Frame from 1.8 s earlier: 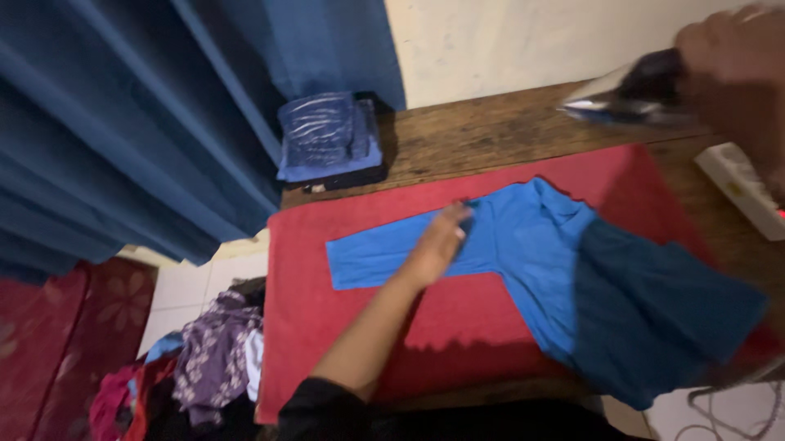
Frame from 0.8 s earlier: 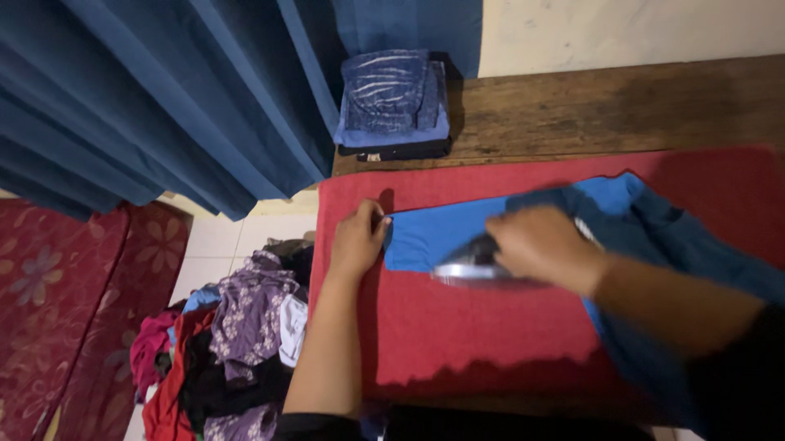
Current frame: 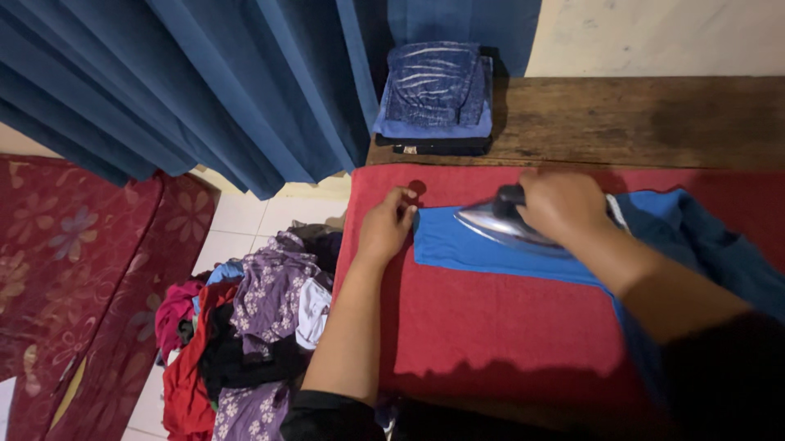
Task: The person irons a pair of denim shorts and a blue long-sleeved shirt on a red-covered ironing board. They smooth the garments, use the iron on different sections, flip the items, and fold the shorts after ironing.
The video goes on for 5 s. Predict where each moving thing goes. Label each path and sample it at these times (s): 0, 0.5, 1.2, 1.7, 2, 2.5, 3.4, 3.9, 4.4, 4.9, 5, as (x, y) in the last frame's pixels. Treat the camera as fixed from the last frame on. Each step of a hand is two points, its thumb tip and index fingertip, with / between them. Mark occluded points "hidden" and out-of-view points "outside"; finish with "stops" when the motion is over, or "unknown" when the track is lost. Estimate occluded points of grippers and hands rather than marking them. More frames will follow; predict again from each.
black and silver clothes iron: (520, 220) (483, 225) (477, 218) (514, 230) (559, 199) (551, 241) (562, 260) (557, 258) (492, 240) (498, 215) (495, 226)
blue long-sleeved shirt: (662, 257) (645, 245) (649, 245) (668, 245) (658, 284) (667, 294) (668, 298) (675, 300) (665, 246) (670, 245) (672, 246)
right hand: (519, 213)/(528, 197) (486, 215)/(491, 202) (478, 206)/(483, 193) (519, 216)/(524, 201) (563, 180)/(569, 170) (555, 228)/(540, 221) (567, 258)/(558, 245) (564, 254)/(550, 241) (489, 222)/(492, 212) (495, 201)/(499, 187) (491, 210)/(496, 198)

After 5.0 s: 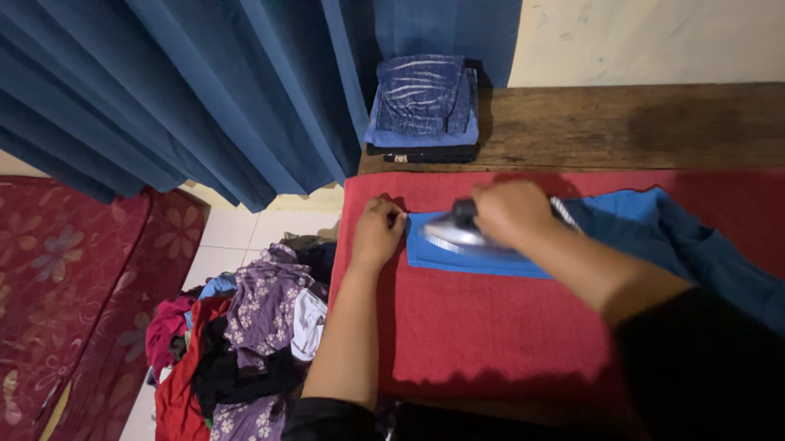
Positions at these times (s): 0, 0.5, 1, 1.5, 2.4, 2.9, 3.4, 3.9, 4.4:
black and silver clothes iron: (483, 230) (548, 187) outside outside outside stops
blue long-sleeved shirt: (650, 245) (624, 275) (689, 292) (689, 292) (625, 287) (594, 262) (553, 282) (545, 275) (542, 288)
left hand: (405, 214)/(398, 215) (403, 210)/(397, 208) (547, 230)/(552, 190) (589, 223)/(594, 187) (443, 137)/(446, 143) (364, 163)/(377, 178) (426, 196)/(416, 186) (456, 272)/(445, 248) (454, 250)/(440, 247)
right hand: (480, 217)/(484, 205) (556, 167)/(566, 153) outside outside (778, 272)/outside outside (657, 216)/(670, 211) (635, 284)/(649, 277) (652, 274)/(651, 273)

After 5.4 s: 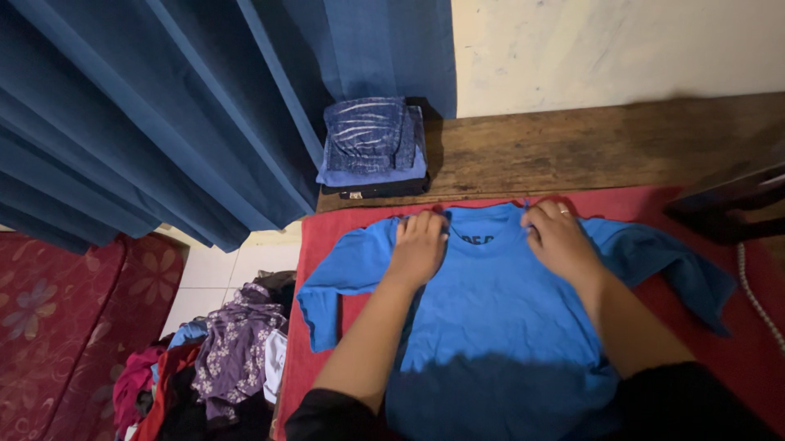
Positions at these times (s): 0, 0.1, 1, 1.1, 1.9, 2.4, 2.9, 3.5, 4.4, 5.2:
black and silver clothes iron: (736, 206) (736, 206) (777, 185) (779, 181) (539, 286) (477, 269) (456, 279) (448, 266) (481, 315) (468, 306)
blue long-sleeved shirt: (497, 312) (498, 315) (519, 308) (519, 308) (496, 316) (497, 317) (499, 323) (499, 324) (509, 315) (504, 315)
left hand: (446, 239)/(442, 223) (452, 246)/(440, 221) (538, 300)/(545, 255) (538, 296)/(545, 252) (407, 225)/(409, 212) (401, 228)/(394, 212) (397, 226)/(390, 224) (397, 224)/(391, 224) (396, 226)/(391, 224) (386, 299)/(384, 289)
right hand: (529, 232)/(526, 223) (521, 240)/(521, 220) (766, 203)/outside (774, 198)/outside (536, 265)/(546, 246) (470, 253)/(480, 233) (431, 249)/(450, 245) (427, 231)/(446, 226) (484, 311)/(477, 284) (472, 291)/(460, 277)

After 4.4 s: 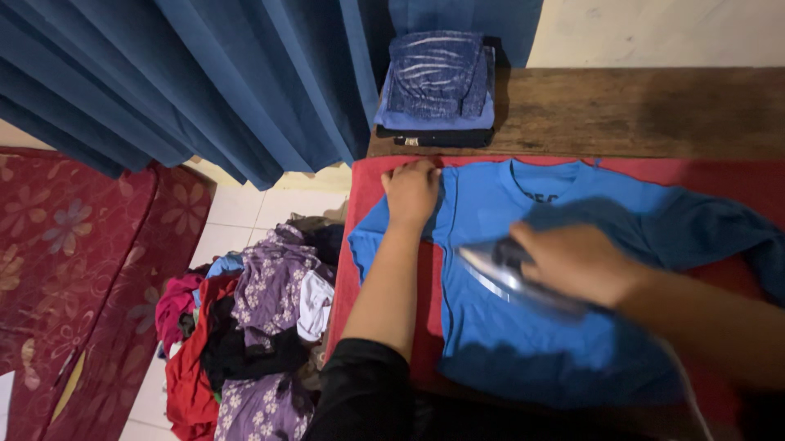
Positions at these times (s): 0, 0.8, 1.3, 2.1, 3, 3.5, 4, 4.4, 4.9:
black and silver clothes iron: (521, 272) (510, 262) (578, 271) (753, 270) (606, 294) (630, 296) (614, 243) (603, 246) (642, 300)
blue long-sleeved shirt: (549, 276) (554, 274) (554, 274) (554, 274) (533, 258) (546, 262) (528, 270) (521, 273) (532, 275)
left hand: (437, 173)/(431, 171) (422, 247)/(421, 236) (457, 259)/(468, 248) (617, 394)/(614, 343) (624, 173)/(626, 171) (625, 173)/(625, 160) (564, 162)/(565, 156) (548, 165)/(553, 154) (550, 162)/(551, 153)
right hand: (528, 269)/(522, 241) (517, 247)/(506, 231) (588, 268)/(577, 243) (761, 253)/(784, 242) (607, 281)/(604, 267) (638, 284)/(635, 270) (620, 215)/(623, 207) (608, 224)/(610, 208) (653, 283)/(647, 262)

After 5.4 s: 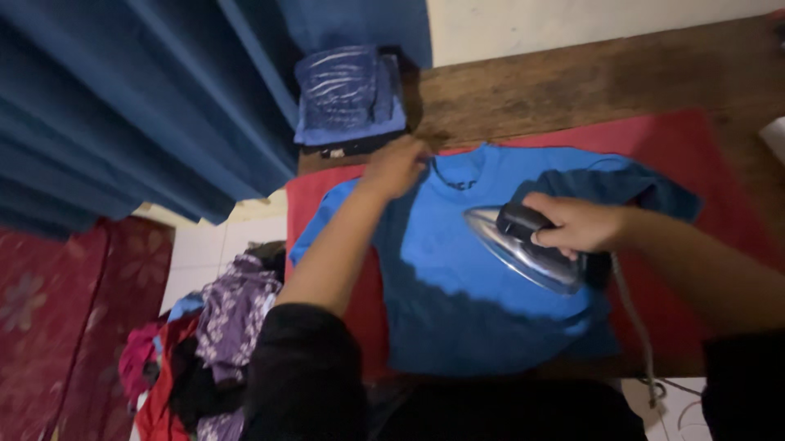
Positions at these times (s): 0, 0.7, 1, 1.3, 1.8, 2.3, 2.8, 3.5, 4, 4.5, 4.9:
black and silver clothes iron: (531, 245) (444, 269) (423, 234) (430, 226) (426, 205) (432, 242) (445, 251) (540, 274) (777, 68) (741, 98) (741, 98)
left hand: (421, 170)/(423, 156) (362, 188)/(354, 181) (360, 185)/(352, 178) (355, 181)/(350, 183) (356, 182)/(351, 184) (362, 184)/(349, 179) (374, 249)/(385, 244) (425, 243)/(429, 208) (529, 263)/(541, 214) (522, 261)/(532, 226) (358, 185)/(346, 165)
right hand: (530, 242)/(517, 222) (471, 271)/(467, 247) (446, 225)/(445, 210) (455, 216)/(458, 197) (448, 184)/(445, 170) (449, 231)/(446, 215) (465, 242)/(459, 228) (556, 267)/(550, 242) (770, 95)/outside (740, 122)/outside (599, 160)/(596, 135)

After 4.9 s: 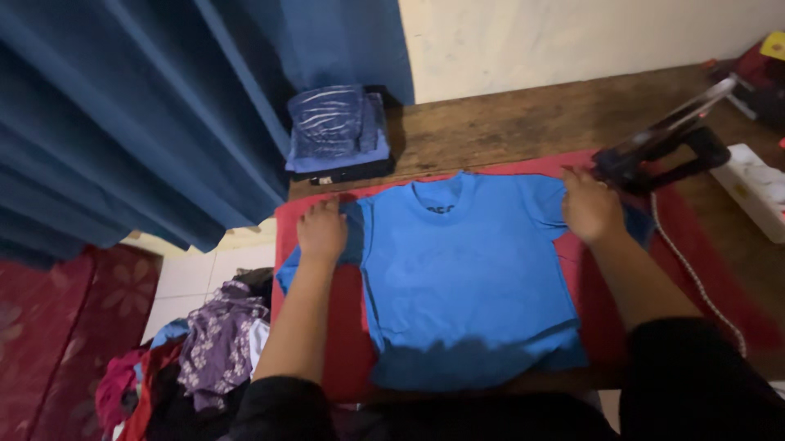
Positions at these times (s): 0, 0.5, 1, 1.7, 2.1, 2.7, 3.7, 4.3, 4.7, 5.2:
black and silver clothes iron: (665, 142) (665, 142) (665, 142) (665, 142) (646, 146) (481, 226) (490, 262) (409, 287) (398, 254) (393, 299)
blue long-sleeved shirt: (464, 276) (455, 263) (440, 224) (458, 224) (431, 230) (441, 235) stops
left hand: (346, 216)/(336, 198) (278, 195)/(285, 199) (365, 240)/(350, 224) (388, 302)/(368, 273) (458, 322)/(454, 271) (354, 241)/(341, 239) (362, 250)/(349, 255) (360, 252)/(352, 258) stops
right hand: (566, 195)/(562, 172) (638, 165)/(641, 159) (551, 215)/(552, 203) (572, 273)/(592, 263) (659, 161)/(689, 156) (490, 215)/(495, 197) (505, 266)/(507, 246) (436, 286)/(434, 270) (420, 245)/(424, 231) (435, 307)/(433, 285)

